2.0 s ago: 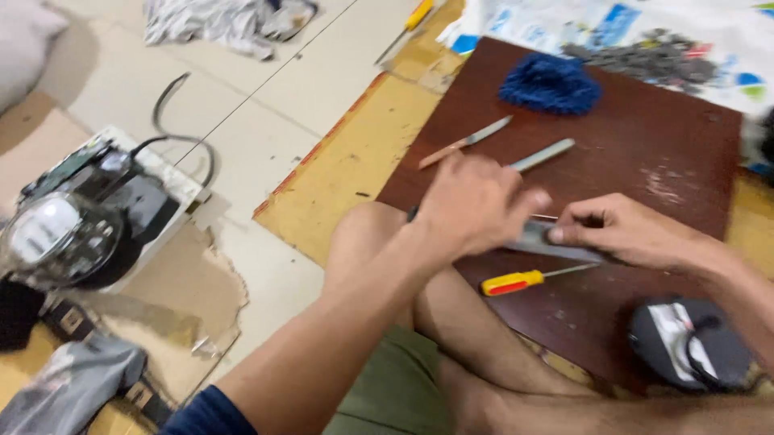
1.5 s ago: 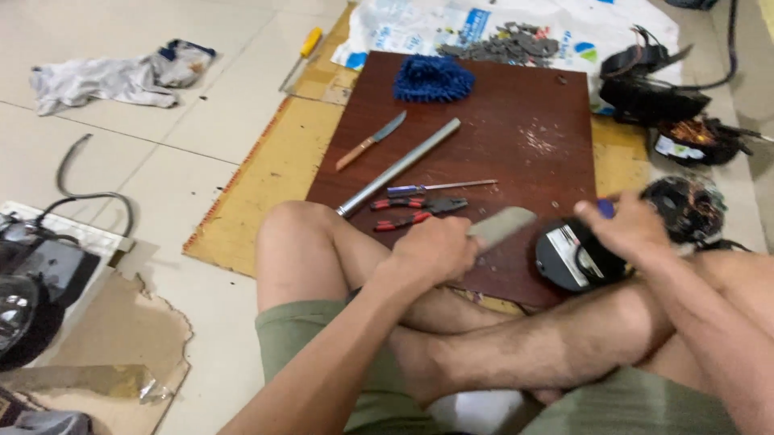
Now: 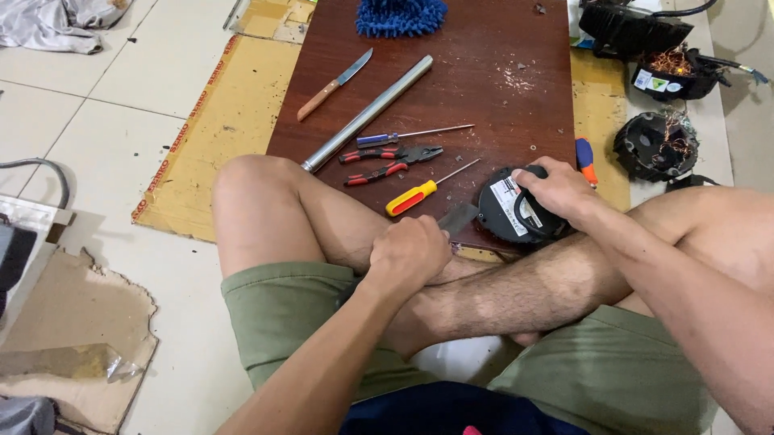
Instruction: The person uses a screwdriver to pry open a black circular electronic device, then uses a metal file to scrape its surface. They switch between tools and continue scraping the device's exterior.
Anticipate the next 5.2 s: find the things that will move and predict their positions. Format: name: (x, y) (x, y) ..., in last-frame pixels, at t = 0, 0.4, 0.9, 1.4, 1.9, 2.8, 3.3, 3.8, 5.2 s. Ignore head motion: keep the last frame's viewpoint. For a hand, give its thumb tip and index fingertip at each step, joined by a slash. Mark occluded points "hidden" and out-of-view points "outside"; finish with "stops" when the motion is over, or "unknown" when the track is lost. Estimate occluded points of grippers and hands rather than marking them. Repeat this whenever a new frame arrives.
black round motor with white label and cable: (518, 205) (517, 208) (508, 205) (511, 191) (517, 193) (507, 203) (505, 210) (506, 201) (504, 197)
flat metal file blade with dark handle: (455, 221) (450, 206) (443, 209) (443, 205) (448, 203) (448, 209) (441, 205) (444, 195) (447, 206)
left hand: (447, 235)/(423, 237) (442, 222)/(419, 225) (438, 225)/(418, 230) (437, 222)/(416, 228) (440, 220)/(421, 224) (440, 228)/(421, 229) (433, 222)/(414, 228) (437, 214)/(418, 217) (440, 227)/(417, 227)
right hand: (516, 174)/(528, 173) (517, 174)/(528, 174) (542, 149)/(552, 149) (510, 219)/(501, 182) (495, 192)/(542, 142) (485, 209)/(511, 154) (483, 213)/(522, 150) (500, 209)/(523, 160) (480, 215)/(503, 154)

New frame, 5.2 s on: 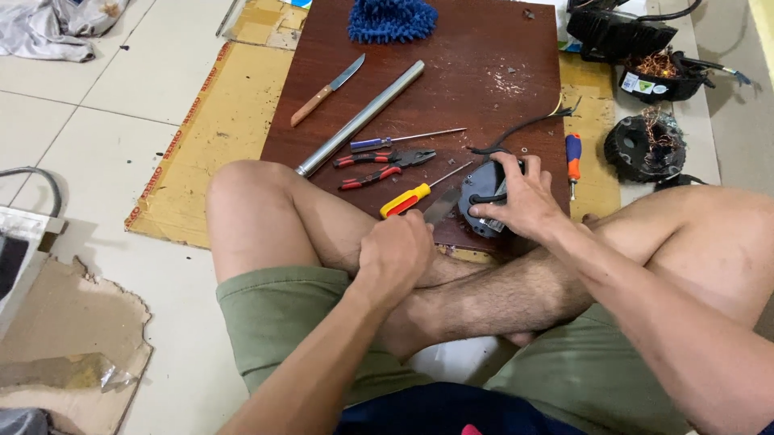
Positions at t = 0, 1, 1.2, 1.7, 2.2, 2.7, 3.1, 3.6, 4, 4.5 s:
black round motor with white label and cable: (496, 199) (496, 194) (500, 194) (494, 186) (491, 179) (491, 191) (491, 206) (478, 208) (486, 204) (492, 184)
flat metal file blade with dark handle: (440, 209) (459, 185) (445, 197) (428, 189) (438, 191) (439, 194) (439, 200) (432, 208) (427, 216) (423, 212)
left hand: (433, 230)/(411, 231) (446, 209)/(441, 210) (432, 207)/(417, 229) (422, 205)/(403, 213) (419, 213)/(410, 213) (423, 215)/(411, 218) (425, 221)/(413, 224) (417, 228)/(414, 233) (416, 233)/(416, 253) (421, 224)/(414, 247)
right hand: (473, 217)/(495, 157) (480, 209)/(497, 150) (485, 209)/(501, 150) (505, 186)/(531, 132) (522, 152)/(516, 158) (507, 156)/(505, 165) (495, 167)/(494, 180) (474, 173)/(492, 175) (482, 171)/(496, 178) (523, 157)/(513, 168)

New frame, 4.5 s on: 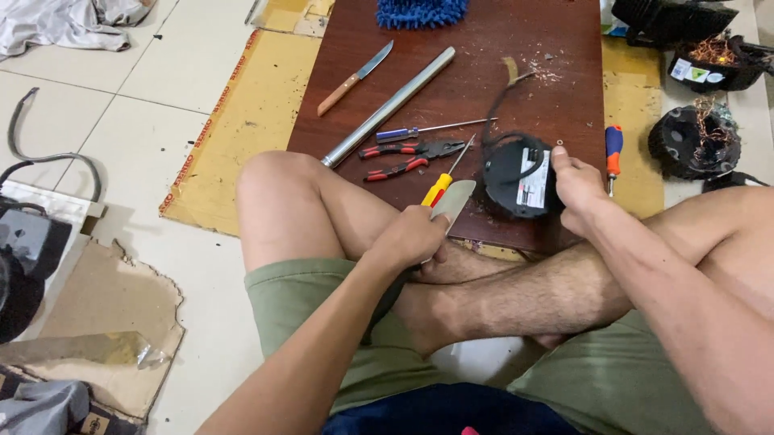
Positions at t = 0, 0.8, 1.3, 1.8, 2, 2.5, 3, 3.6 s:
black round motor with white label and cable: (522, 176) (502, 179) (526, 208) (525, 211) (524, 204) (528, 198) (527, 198) (525, 187)
flat metal file blade with dark handle: (451, 204) (456, 215) (459, 220) (460, 222) (463, 229) (464, 228) (468, 223) hidden
left hand: (448, 216)/(440, 239) (451, 228)/(442, 258) (452, 232)/(440, 262) (452, 232)/(439, 264) (450, 241)/(438, 273) (456, 237)/(441, 263) (463, 235)/(452, 261) (466, 248)/(466, 256)
right hand: (559, 149)/(546, 160) (488, 180)/(504, 125) (516, 200)/(573, 177) (513, 201)/(562, 178) (517, 192)/(567, 175) (519, 187)/(573, 170) (518, 187)/(570, 167) (513, 180)/(561, 149)

